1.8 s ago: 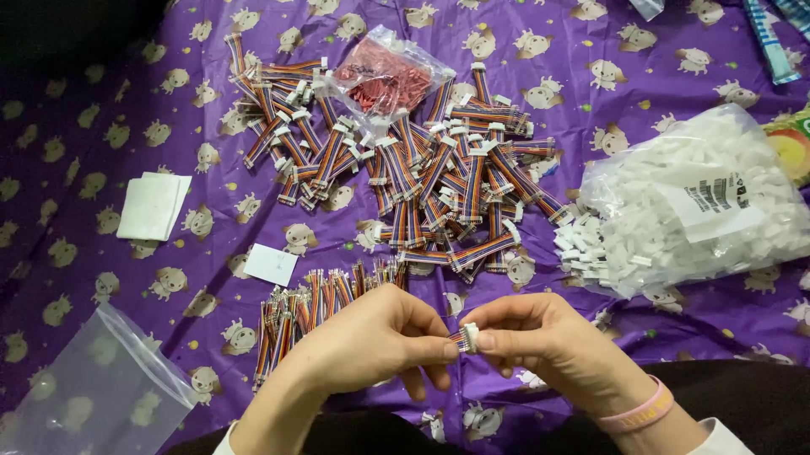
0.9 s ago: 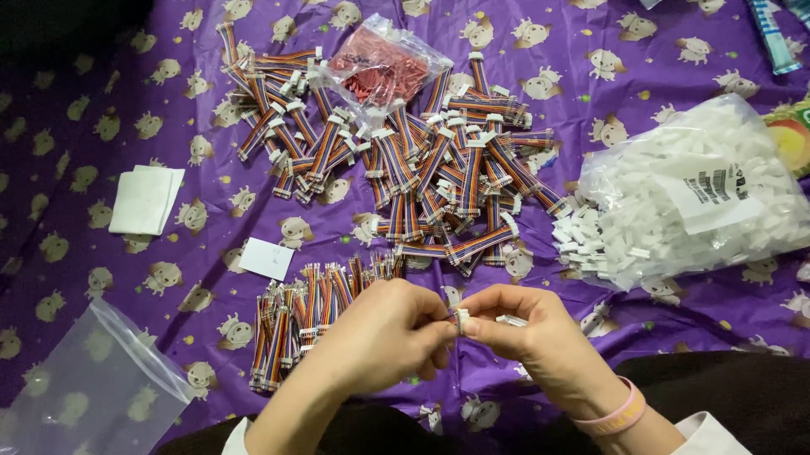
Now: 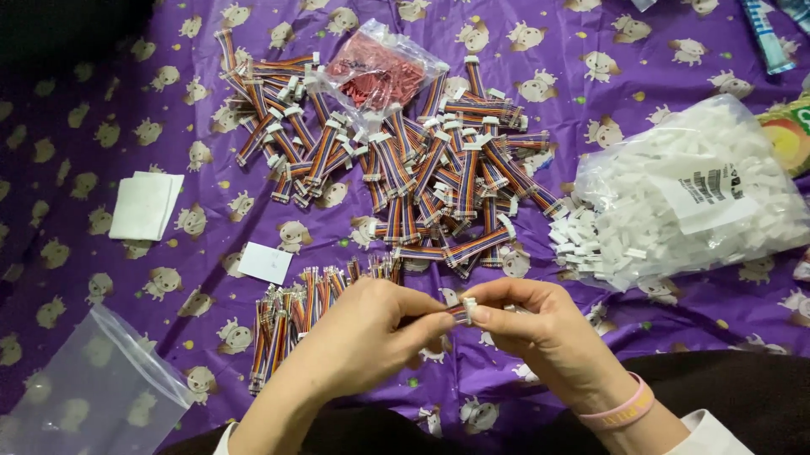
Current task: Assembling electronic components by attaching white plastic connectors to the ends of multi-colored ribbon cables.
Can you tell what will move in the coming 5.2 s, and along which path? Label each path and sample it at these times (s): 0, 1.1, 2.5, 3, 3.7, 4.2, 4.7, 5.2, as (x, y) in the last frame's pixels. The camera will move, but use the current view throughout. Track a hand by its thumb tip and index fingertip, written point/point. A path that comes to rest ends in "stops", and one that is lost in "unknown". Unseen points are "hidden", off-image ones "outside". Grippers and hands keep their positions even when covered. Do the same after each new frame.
multi-colored ribbon cable: (448, 315) (452, 307) (443, 193) stops
white plastic connector: (470, 310) (467, 306) (435, 161) stops
multi-colored ribbon cable: hidden hidden (434, 313) (469, 257) (444, 270) (441, 280) (459, 351) (474, 302)
left hand: (445, 326)/(440, 347) (453, 313)/(450, 340) (430, 311)/(433, 313) (474, 295)/(495, 290) (437, 246)/(461, 246) (431, 249)/(460, 238) (487, 318)/(502, 329) (484, 300)/(495, 296)
right hand: (478, 317)/(465, 301) (474, 316)/(461, 306) (443, 332)/(451, 366) (478, 302)/(463, 326) (464, 322)/(456, 333) (456, 334)/(439, 330) (491, 293)/(476, 306) (502, 279)/(488, 278)

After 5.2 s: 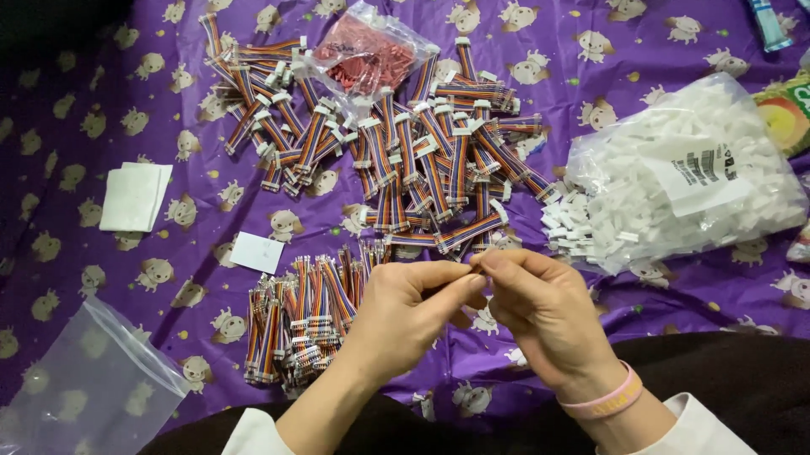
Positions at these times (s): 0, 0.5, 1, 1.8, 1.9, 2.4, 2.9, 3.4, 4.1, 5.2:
multi-colored ribbon cable: (467, 288) (443, 291) (437, 315) (415, 325) (415, 325) (435, 313) (439, 303) (432, 295) (445, 284) (429, 240)
white plastic connector: hidden (481, 283) (458, 304) (459, 302) (459, 303) (452, 310) (451, 303) (459, 287) (458, 284) (435, 249)
left hand: (476, 286)/(488, 282) (448, 297)/(453, 316) (454, 315)/(459, 328) (442, 319)/(441, 340) (442, 320)/(440, 341) (442, 328)/(435, 341) (441, 312)/(435, 335) (437, 275)/(438, 304) (442, 290)/(442, 316) (436, 248)/(435, 261)
right hand: (495, 265)/(481, 264) (486, 287)/(467, 257) (471, 312)/(452, 299) (479, 305)/(459, 295) (477, 306)/(459, 295) (470, 312)/(454, 300) (460, 311)/(450, 299) (470, 288)/(459, 276) (468, 286)/(459, 274) (459, 245)/(450, 233)

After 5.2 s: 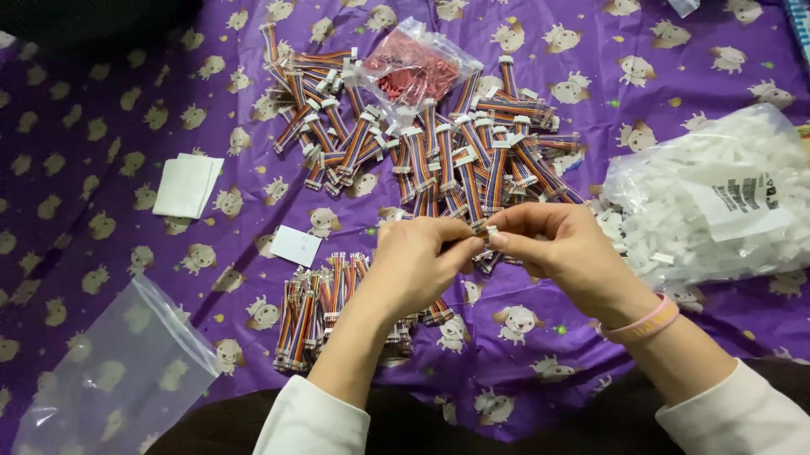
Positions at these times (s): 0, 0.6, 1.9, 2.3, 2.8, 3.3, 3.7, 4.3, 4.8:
multi-colored ribbon cable: (477, 231) (479, 234) (509, 159) stops
white plastic connector: (492, 234) (499, 229) (552, 146) stops
multi-colored ribbon cable: hidden hidden hidden hidden (470, 240) (466, 242) (484, 281) (493, 251) (489, 254)
left hand: (477, 242)/(474, 255) (480, 249)/(487, 257) (406, 240)/(399, 240) (410, 293)/(391, 279) (462, 246)/(442, 279) (469, 218)/(485, 215) (504, 249)/(520, 251) (508, 246)/(515, 255) (496, 251)/(509, 250)
right hand: (499, 242)/(489, 231) (495, 248)/(484, 239) (551, 186)/(539, 181) (490, 244)/(476, 248) (480, 277)/(469, 284) (476, 289)/(468, 292) (508, 224)/(494, 226) (516, 216)/(502, 234) (510, 253)/(492, 220)

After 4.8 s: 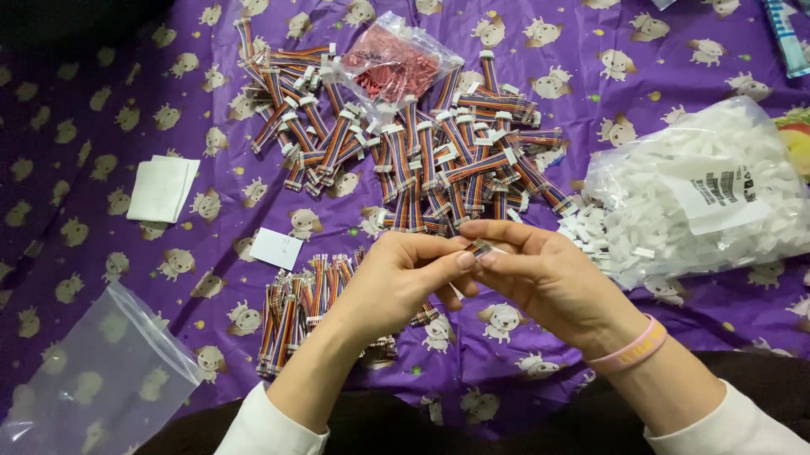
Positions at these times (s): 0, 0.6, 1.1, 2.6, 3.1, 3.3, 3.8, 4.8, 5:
multi-colored ribbon cable: (463, 262) (448, 276) (453, 287) (450, 294) (451, 294) (451, 286) (451, 282) stops
white plastic connector: (496, 250) (480, 257) (473, 264) (471, 283) stops
left hand: (469, 260)/(482, 257) (463, 270)/(478, 278) (467, 284)/(479, 297) (452, 303)/(452, 320) (452, 309)/(450, 324) (453, 299)/(450, 323) (449, 297)/(449, 321) (456, 290)/(440, 323) (455, 292)/(448, 322)
right hand: (484, 260)/(467, 227) (493, 259)/(472, 249) (492, 280)/(468, 269) (486, 285)/(463, 271) (483, 287)/(464, 277) (478, 286)/(464, 274) (472, 287)/(459, 276) (484, 283)/(468, 266) (476, 290)/(463, 280)

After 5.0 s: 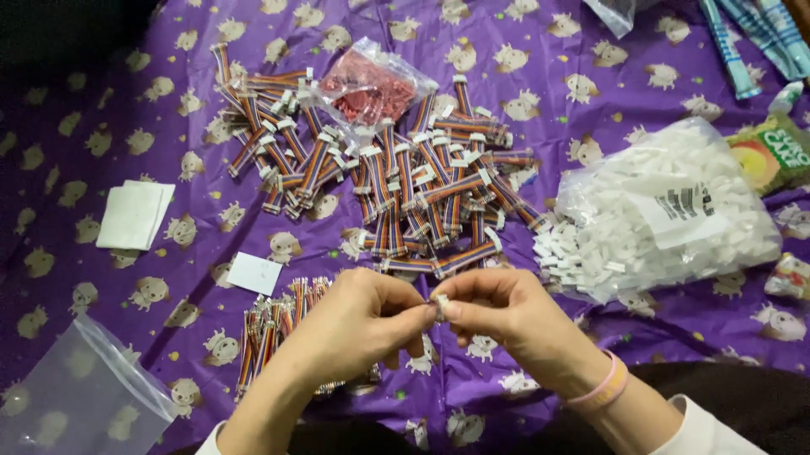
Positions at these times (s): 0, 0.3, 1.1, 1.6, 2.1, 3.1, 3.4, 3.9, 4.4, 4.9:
multi-colored ribbon cable: (429, 307) (423, 307) (417, 309) (417, 307) (418, 305) (462, 215) stops
multi-colored ribbon cable: hidden hidden hidden hidden hidden hidden hidden (428, 298) (427, 298) (422, 242)
multi-colored ribbon cable: hidden hidden hidden hidden hidden hidden hidden (405, 333) (421, 319) (422, 323)
left hand: (428, 316)/(422, 347) (433, 315)/(432, 343) (422, 319)/(415, 342) (423, 312)/(417, 334) (426, 311)/(422, 334) (388, 335)/(399, 320) (393, 334)/(396, 328) (437, 286)/(432, 297) (426, 279)/(437, 282) (441, 270)/(442, 291)
right hand: (449, 313)/(437, 304) (454, 307)/(442, 299) (446, 314)/(437, 305) (447, 315)/(433, 301) (442, 311)/(432, 300) (425, 324)/(420, 334) (427, 316)/(428, 335) (440, 311)/(441, 322) (467, 284)/(466, 292) (449, 298)/(449, 327)

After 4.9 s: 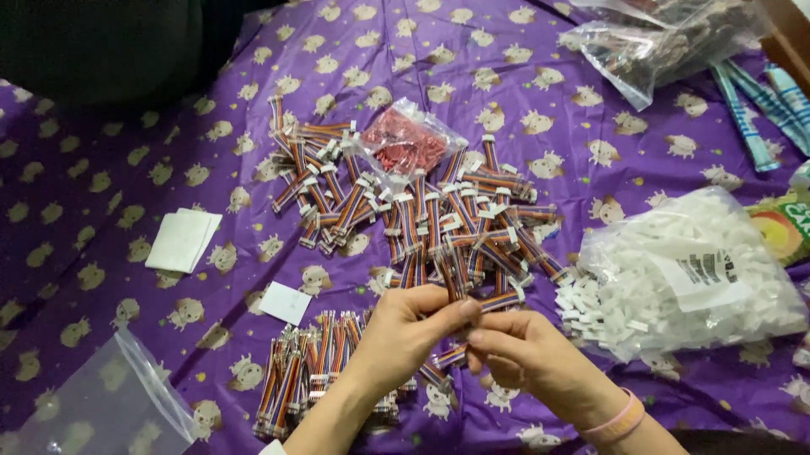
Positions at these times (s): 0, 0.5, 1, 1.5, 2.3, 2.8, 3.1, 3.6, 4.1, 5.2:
multi-colored ribbon cable: (454, 281) (455, 287) (463, 352) (466, 375) (486, 323) (486, 314) (488, 308) (487, 309) (485, 313) (464, 344)
left hand: (472, 307)/(471, 327) (475, 312)/(490, 313) (486, 323)/(498, 346) (489, 344)/(507, 353) (491, 333)/(502, 339) (489, 322)/(501, 330) (491, 315)/(501, 329) (484, 320)/(492, 330) (485, 313)/(492, 331) (469, 357)/(468, 370)
right hand: (475, 336)/(474, 363) (479, 344)/(465, 349) (507, 309)/(483, 306) (496, 322)/(490, 337) (497, 305)/(480, 309) (502, 296)/(483, 305) (504, 285)/(483, 300) (506, 290)/(488, 297) (506, 282)/(480, 278) (488, 338)/(473, 330)

